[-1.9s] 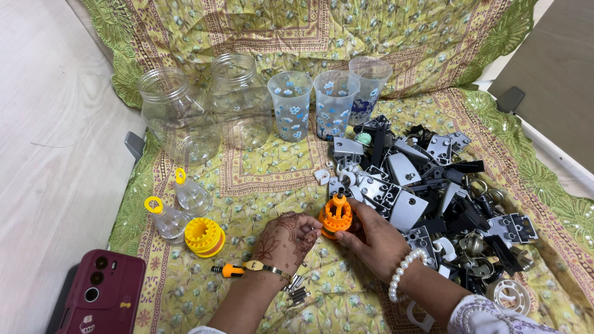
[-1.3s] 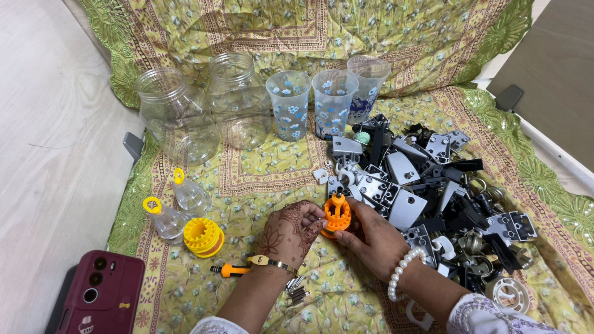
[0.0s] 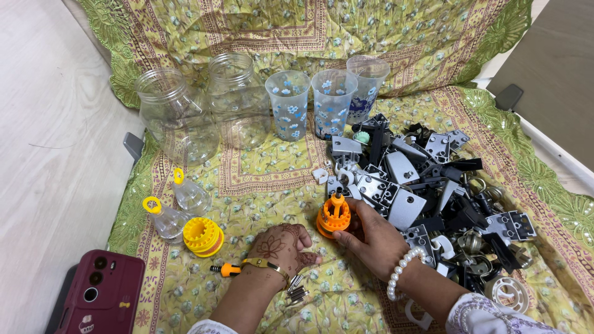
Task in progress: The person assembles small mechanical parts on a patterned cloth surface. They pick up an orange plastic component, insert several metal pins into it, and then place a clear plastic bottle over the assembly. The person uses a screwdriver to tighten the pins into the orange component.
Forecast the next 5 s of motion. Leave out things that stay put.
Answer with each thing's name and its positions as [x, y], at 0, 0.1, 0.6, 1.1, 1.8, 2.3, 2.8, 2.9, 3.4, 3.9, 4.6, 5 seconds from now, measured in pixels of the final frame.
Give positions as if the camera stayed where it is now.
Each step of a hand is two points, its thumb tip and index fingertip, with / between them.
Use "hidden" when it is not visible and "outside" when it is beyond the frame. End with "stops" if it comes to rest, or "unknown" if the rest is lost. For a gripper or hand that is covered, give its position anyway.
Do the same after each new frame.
left hand: [320, 263]/[302, 250] [317, 261]/[303, 255] [321, 271]/[310, 257] [299, 258]/[293, 249] [299, 261]/[295, 252] [308, 232]/[311, 235] [312, 229]/[320, 215] [308, 229]/[315, 217] [319, 225]/[321, 213] [322, 223]/[317, 193] [323, 234]/[316, 228] [311, 282]/[300, 259]

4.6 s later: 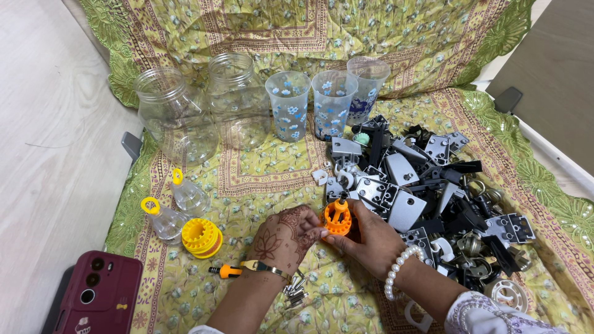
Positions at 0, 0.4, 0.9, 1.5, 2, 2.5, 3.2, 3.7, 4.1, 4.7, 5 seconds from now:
left hand: [323, 235]/[316, 229] [312, 283]/[300, 260] [298, 258]/[304, 257] [292, 248]/[298, 248] [298, 254]/[295, 246] [306, 226]/[315, 225] [318, 226]/[319, 217] [324, 227]/[326, 217] stops

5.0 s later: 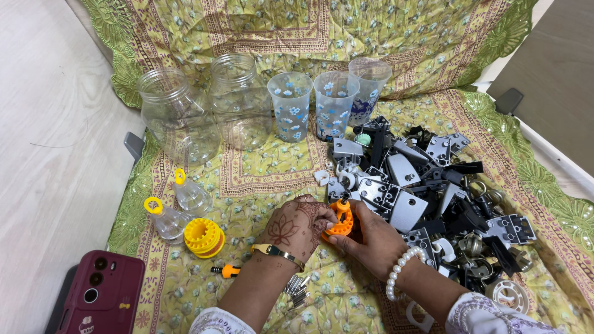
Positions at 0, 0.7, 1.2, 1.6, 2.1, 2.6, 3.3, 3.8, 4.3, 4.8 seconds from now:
small metal screwdriver bit: hidden hidden hidden hidden [320, 217] [330, 220] [328, 224] [333, 226] [334, 223] hidden
left hand: [325, 223]/[327, 221] [320, 236]/[309, 235] [304, 266]/[294, 263] [306, 250]/[308, 245] [319, 223]/[315, 205] [326, 226]/[327, 217] [324, 225]/[326, 218] [327, 230]/[327, 224] [326, 228]/[332, 221] [320, 274]/[305, 254]
right hand: [333, 238]/[350, 208] [334, 239]/[352, 213] [333, 239]/[354, 214] [334, 238]/[352, 214] [333, 239]/[351, 215] [331, 240]/[355, 220] [328, 239]/[354, 215] [328, 241]/[355, 216] [329, 240]/[354, 216] [331, 241]/[355, 211]

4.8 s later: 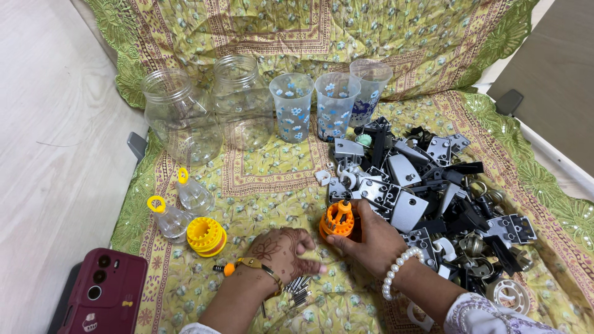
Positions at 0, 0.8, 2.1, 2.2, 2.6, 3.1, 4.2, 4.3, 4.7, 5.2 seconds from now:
small metal screwdriver bit: hidden hidden hidden hidden hidden hidden hidden hidden [289, 259] [305, 243]
left hand: [320, 273]/[305, 254] [308, 277]/[303, 275] [326, 227]/[333, 215] [329, 229]/[330, 220] [326, 237]/[327, 224] [332, 234]/[333, 223] [288, 262]/[276, 252] [288, 260]/[279, 252] [288, 271]/[285, 259] [301, 258]/[295, 254]

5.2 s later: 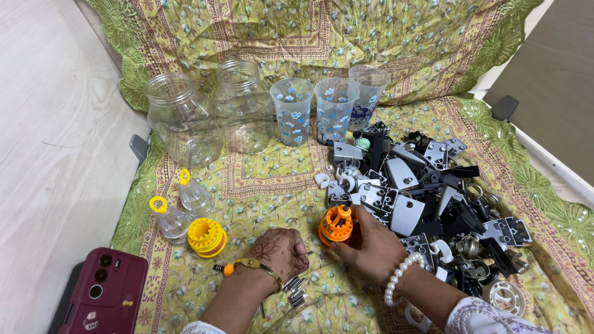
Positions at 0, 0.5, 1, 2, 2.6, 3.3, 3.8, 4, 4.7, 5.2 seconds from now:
small metal screwdriver bit: [307, 245] [325, 229] [335, 226] hidden hidden hidden hidden hidden hidden hidden
left hand: [303, 260]/[297, 256] [323, 234]/[322, 225] [331, 233]/[332, 224] [332, 238]/[332, 228] [308, 281]/[299, 267] [307, 278]/[307, 269] [322, 234]/[325, 228] [328, 232]/[332, 219] [332, 240]/[339, 218] [330, 237]/[340, 213]

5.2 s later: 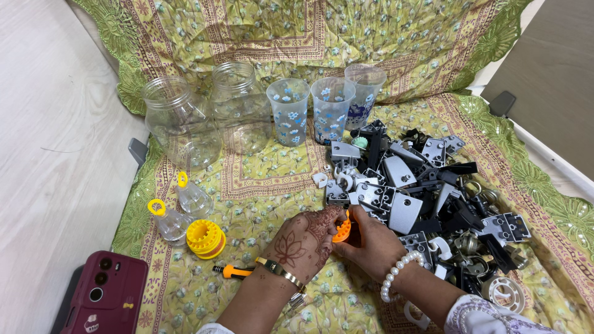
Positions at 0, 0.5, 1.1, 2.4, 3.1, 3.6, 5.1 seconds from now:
left hand: [326, 236]/[337, 213] [324, 243]/[330, 230] [328, 243]/[348, 229] [327, 236]/[333, 232] [331, 238]/[327, 231] [328, 238]/[327, 231] [332, 241]/[327, 236]

